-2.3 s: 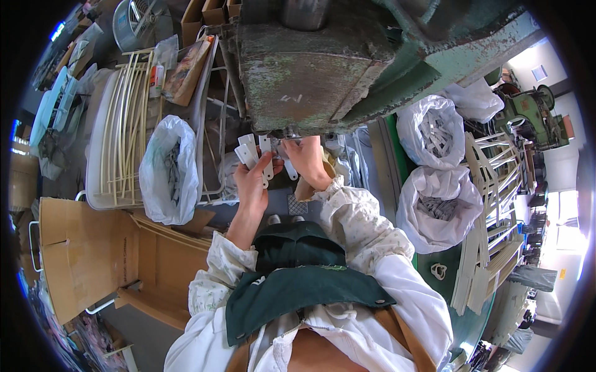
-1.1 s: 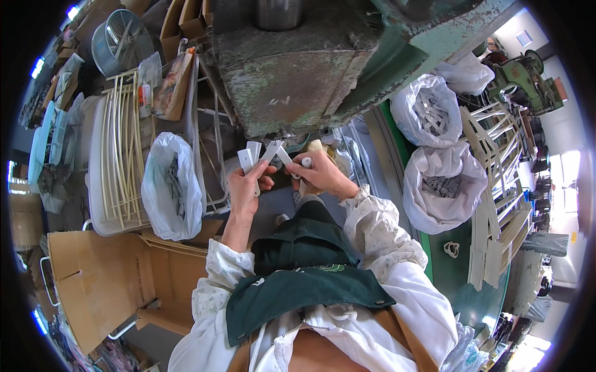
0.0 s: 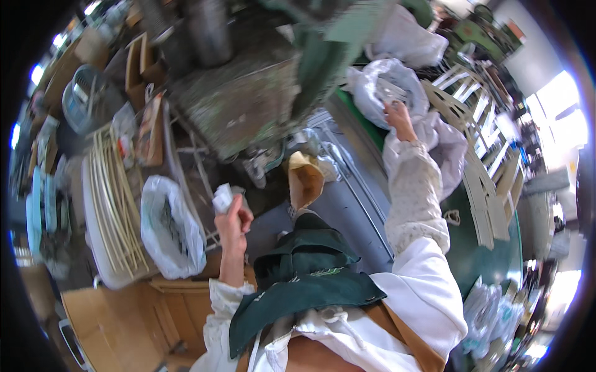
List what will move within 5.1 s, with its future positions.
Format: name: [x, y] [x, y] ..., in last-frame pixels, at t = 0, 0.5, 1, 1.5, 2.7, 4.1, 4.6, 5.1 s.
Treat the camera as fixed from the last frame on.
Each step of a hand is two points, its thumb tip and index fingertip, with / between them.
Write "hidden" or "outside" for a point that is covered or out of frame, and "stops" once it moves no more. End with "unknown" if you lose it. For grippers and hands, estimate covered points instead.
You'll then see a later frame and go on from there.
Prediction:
bunch of white metal strips: [223, 199] [226, 201] [230, 197] [230, 195] [224, 195] [240, 205] [227, 207] [229, 189]
white metal strip: hidden [271, 163] hidden hidden [282, 174] [266, 173] [264, 167] [256, 168]
left hand: [236, 199]/[241, 204] [232, 200]/[241, 201] [237, 197]/[239, 191] [236, 195]/[241, 193] [238, 190]/[243, 199] [238, 203]/[250, 198] [235, 209]/[242, 204] [235, 189]/[241, 181]
right hand: [374, 105]/[373, 104] [256, 168]/[262, 169] [255, 154]/[255, 151] [259, 159]/[256, 149] [266, 185]/[269, 191] [266, 160]/[265, 162] [256, 155]/[253, 148] [249, 165]/[249, 165]

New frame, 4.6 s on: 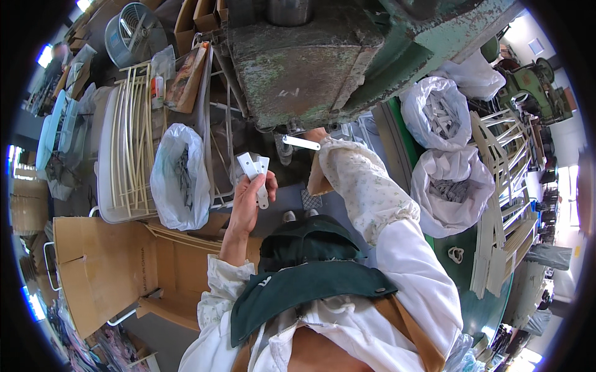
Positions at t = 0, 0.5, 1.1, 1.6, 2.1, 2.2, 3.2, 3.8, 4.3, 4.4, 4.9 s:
bunch of white metal strips: [254, 170] [262, 153] [270, 143] [260, 153] [234, 161] [238, 166] [283, 176] [293, 181] [292, 190] [305, 180] [279, 188]
white metal strip: [301, 142] [297, 141] [302, 155] [297, 154] [383, 116] [426, 111] hidden hidden hidden hidden hidden
handful of white metal strips: hidden hidden hidden hidden hidden hidden hidden hidden [404, 173] [369, 183] [314, 196]
left hand: [262, 175]/[270, 172] [268, 156]/[277, 149] [281, 146]/[283, 142] [270, 159]/[273, 166] [239, 160]/[246, 157] [241, 162]/[248, 161] [286, 174]/[289, 174] [297, 179]/[301, 178] [313, 187]/[312, 186] [325, 182]/[326, 178] [301, 186]/[303, 185]
right hand: [297, 127]/[296, 120] [290, 136]/[290, 136] [300, 150]/[304, 155] [301, 161]/[303, 169] [383, 127]/[376, 134] [422, 118]/[414, 122] [436, 186]/[435, 180] [434, 189]/[434, 180] [408, 178]/[404, 189] [376, 185]/[373, 197] [310, 196]/[308, 202]

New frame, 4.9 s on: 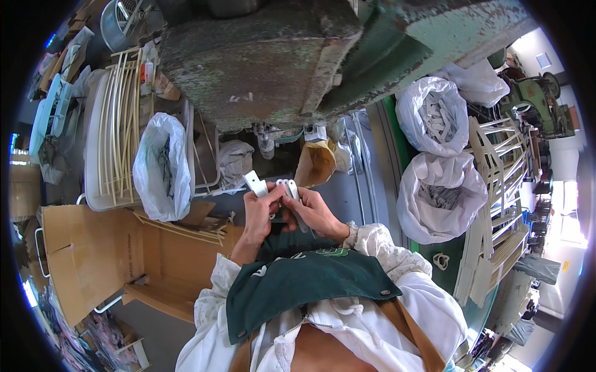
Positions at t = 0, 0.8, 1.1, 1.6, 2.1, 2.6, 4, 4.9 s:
bunch of white metal strips: [256, 185] [231, 149] [236, 143] [243, 142] [246, 158] [243, 149] [220, 169] [243, 144]
handful of white metal strips: [292, 195] hidden hidden hidden hidden hidden [378, 144] [281, 145]
white metal strip: hidden [260, 163] [271, 155] [272, 154] [272, 155] [270, 155] [353, 115] hidden
left hand: [279, 185]/[282, 184] [253, 148]/[259, 146] [266, 142]/[259, 134] [269, 143]/[262, 131] [243, 161]/[251, 158] [250, 143]/[252, 150] [241, 166]/[243, 164] [263, 139]/[265, 141]
right hand: [287, 196]/[285, 202] [290, 121]/[293, 114] [289, 118]/[292, 112] [286, 113]/[289, 108] [270, 134]/[271, 140] [278, 130]/[284, 137] [367, 137]/[359, 141] [275, 151]/[274, 140]

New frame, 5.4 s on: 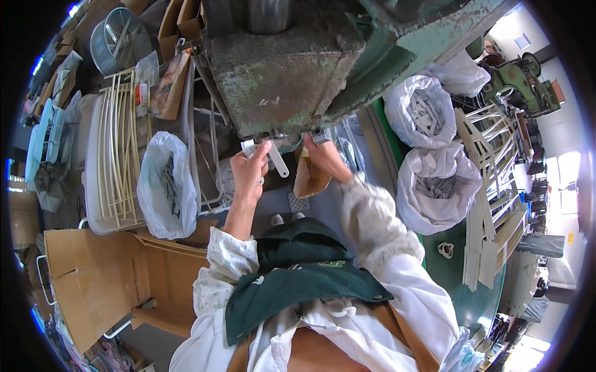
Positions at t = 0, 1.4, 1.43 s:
bunch of white metal strips: [250, 150] [244, 163] [247, 161]
left hand: [267, 144]/[267, 149] [244, 171]/[246, 159] [248, 166]/[250, 153]
right hand: [298, 144]/[297, 138] [269, 145]/[275, 142] [271, 144]/[277, 138]

